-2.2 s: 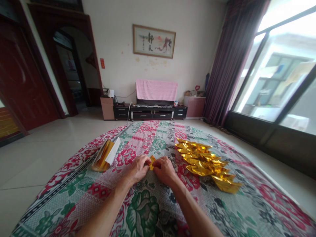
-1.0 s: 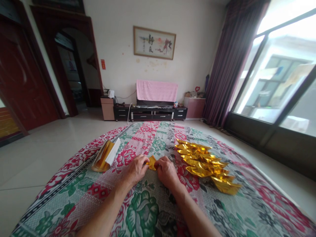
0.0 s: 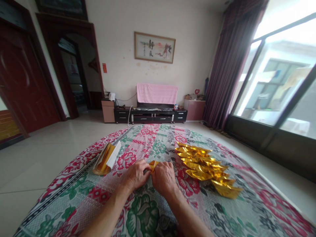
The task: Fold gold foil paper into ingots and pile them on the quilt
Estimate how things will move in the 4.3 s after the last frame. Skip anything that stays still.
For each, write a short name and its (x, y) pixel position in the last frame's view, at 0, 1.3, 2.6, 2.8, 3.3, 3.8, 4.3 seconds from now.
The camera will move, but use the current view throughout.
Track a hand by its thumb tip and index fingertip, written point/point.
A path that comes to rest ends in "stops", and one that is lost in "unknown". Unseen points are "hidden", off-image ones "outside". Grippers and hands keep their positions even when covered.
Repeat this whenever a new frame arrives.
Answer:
left hand: (149, 170)/(150, 172) (146, 167)/(153, 166) (145, 168)/(152, 168) (146, 166)/(152, 160) (150, 168)/(152, 170) stops

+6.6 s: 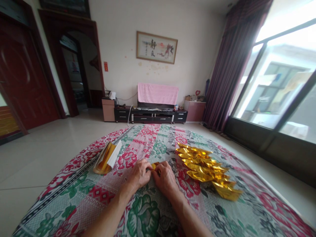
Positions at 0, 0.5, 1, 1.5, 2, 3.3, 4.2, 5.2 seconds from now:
right hand: (156, 171)/(155, 173) (160, 170)/(154, 171) (164, 170)/(158, 169) (161, 173)/(156, 173) (160, 173)/(156, 172) (158, 172)/(153, 171) (157, 173)/(154, 172) (160, 172)/(155, 168)

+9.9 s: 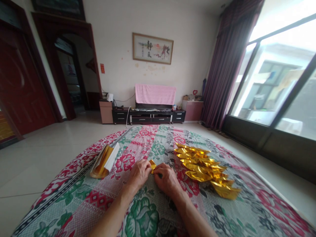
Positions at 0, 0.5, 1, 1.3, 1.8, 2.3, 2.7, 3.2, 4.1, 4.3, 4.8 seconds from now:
left hand: (150, 167)/(150, 169) (151, 168)/(150, 169) (145, 169)/(150, 168) (138, 164)/(144, 163) (143, 168)/(151, 166) (145, 171)/(150, 162) (150, 169)/(153, 170) (150, 172)/(155, 173) (151, 172)/(155, 174) (150, 172)/(154, 174) (148, 173)/(154, 174)

